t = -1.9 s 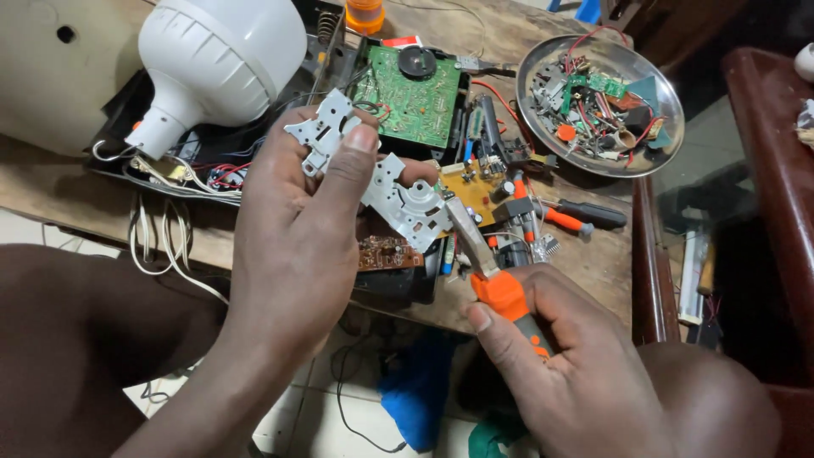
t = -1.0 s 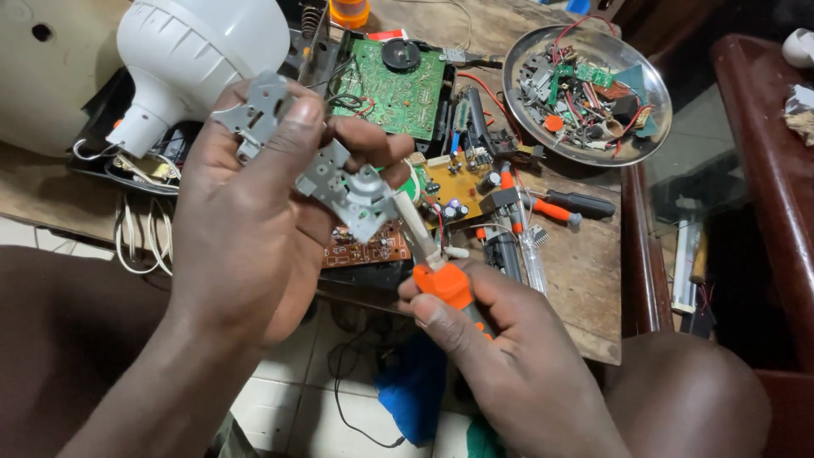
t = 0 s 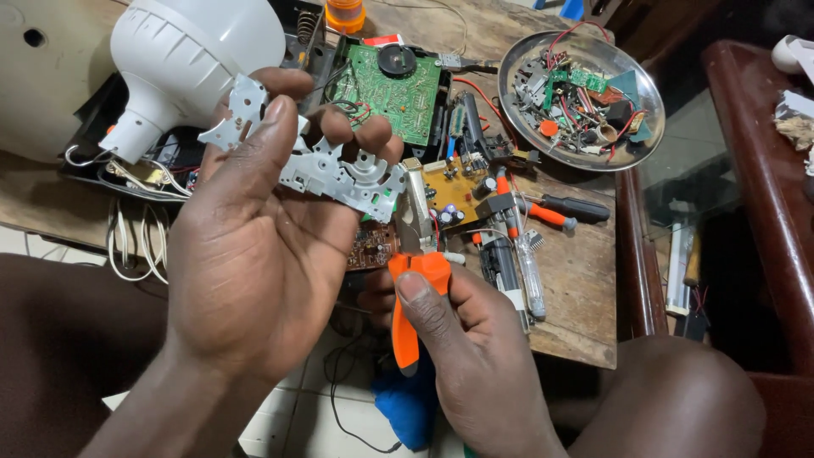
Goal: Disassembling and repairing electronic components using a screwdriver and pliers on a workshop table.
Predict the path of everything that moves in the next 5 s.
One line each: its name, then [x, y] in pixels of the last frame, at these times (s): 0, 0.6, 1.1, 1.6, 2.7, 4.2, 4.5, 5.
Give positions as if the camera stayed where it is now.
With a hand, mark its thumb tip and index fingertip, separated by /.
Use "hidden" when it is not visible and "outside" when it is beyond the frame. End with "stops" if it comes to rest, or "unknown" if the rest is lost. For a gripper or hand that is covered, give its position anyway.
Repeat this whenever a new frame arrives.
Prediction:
silver stamped metal plate: [308, 163] [331, 185] [328, 184] [335, 185] [347, 190] [337, 211] [331, 210] [325, 208]
orange-handled pliers: [420, 270] [422, 268] [419, 268] [414, 269] [429, 273] [435, 285] stops
left hand: [281, 111]/[298, 86] [319, 142]/[311, 147] [321, 138]/[287, 144] [329, 147]/[285, 148] [337, 155]/[305, 161] [398, 176]/[359, 191] [391, 173]/[351, 188] [386, 171]/[346, 184]
right hand: [410, 278]/[383, 292] [414, 276]/[388, 300] [410, 280]/[378, 286] [406, 279]/[395, 328] [398, 289]/[411, 261] [400, 297]/[399, 241] [400, 291]/[385, 249] [398, 291]/[387, 246]

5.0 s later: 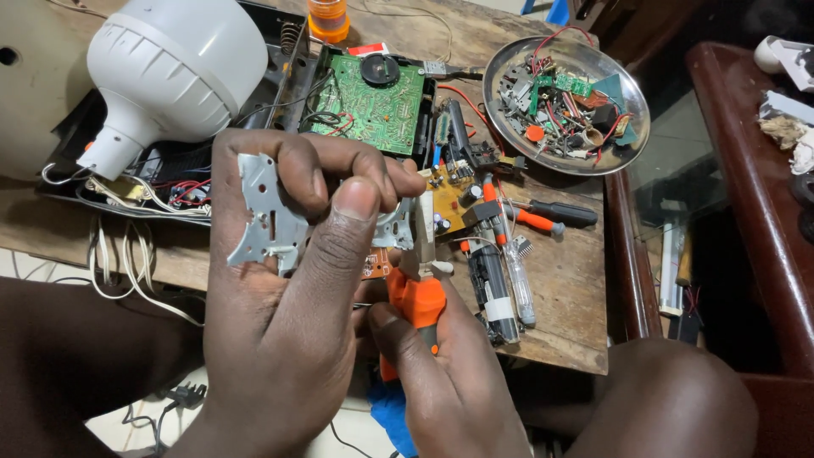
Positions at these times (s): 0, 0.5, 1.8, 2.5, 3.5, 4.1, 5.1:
silver stamped metal plate: [295, 226] [286, 227] [322, 268] [330, 203] [250, 198] [249, 205] [265, 211]
orange-handled pliers: [418, 295] [429, 301] [442, 297] [436, 301] [427, 295] [418, 295] [443, 305]
left hand: [356, 187]/[317, 200] [346, 184]/[315, 205] [388, 214]/[356, 241] [313, 163]/[288, 171] [304, 171]/[276, 177] [311, 178]/[283, 186] [332, 187]/[285, 201]
right hand: [383, 302]/[374, 256] [392, 298]/[381, 298] [406, 294]/[403, 285] [389, 315]/[371, 309] [384, 307]/[370, 269] [380, 310]/[367, 292] [397, 313]/[389, 319]

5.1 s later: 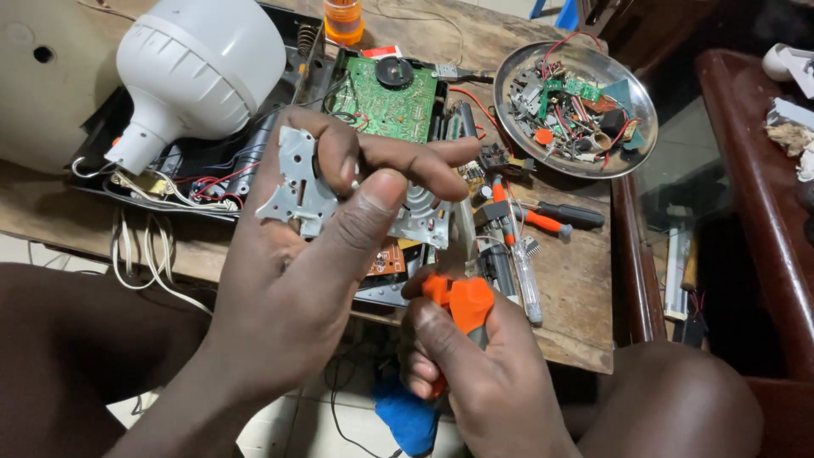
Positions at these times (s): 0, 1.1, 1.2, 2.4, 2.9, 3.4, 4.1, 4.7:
silver stamped metal plate: [320, 197] [349, 213] [321, 192] [473, 149] [462, 152] [452, 159] [369, 211] [366, 225]
orange-handled pliers: [462, 298] [464, 293] [456, 295] [535, 273] [530, 275] [524, 272] [475, 290] [462, 299]
left hand: [383, 176]/[337, 189] [407, 184]/[373, 207] [382, 167]/[344, 182] unknown
right hand: [418, 304]/[409, 310] [430, 291]/[421, 284] [414, 301]/[410, 308] [493, 276]/[480, 262] [489, 277]/[472, 263] [482, 275]/[466, 261] [434, 293]/[442, 320] [404, 315]/[421, 341]

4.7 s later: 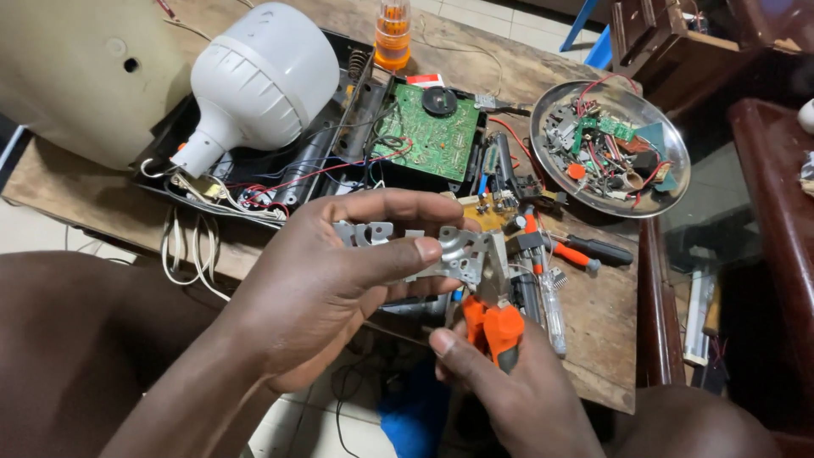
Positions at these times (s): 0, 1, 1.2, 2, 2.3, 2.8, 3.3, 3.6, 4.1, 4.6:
silver stamped metal plate: [420, 244] [442, 262] [435, 261] [440, 265] [443, 261] [441, 257] [438, 255] [432, 252] [399, 225] [390, 218]
orange-handled pliers: [495, 322] [506, 322] [507, 328] [506, 331] [502, 320] [496, 318] [529, 303] [628, 306] [600, 310] [592, 311]
left hand: [442, 249]/[460, 221] [447, 242]/[476, 214] [435, 241]/[474, 199] [447, 245]/[466, 224] [446, 236]/[463, 227] [444, 233]/[463, 224] [444, 229]/[464, 219] [443, 226]/[463, 215] [393, 234]/[398, 190] [393, 223]/[389, 184]
right hand: [438, 332]/[451, 359] [458, 324]/[445, 300] [450, 331]/[467, 365] [452, 348]/[460, 372] [445, 329]/[464, 379] [438, 330]/[455, 363] [478, 311]/[486, 323] [594, 326]/[610, 313] [579, 333]/[617, 324] [573, 327]/[618, 318]

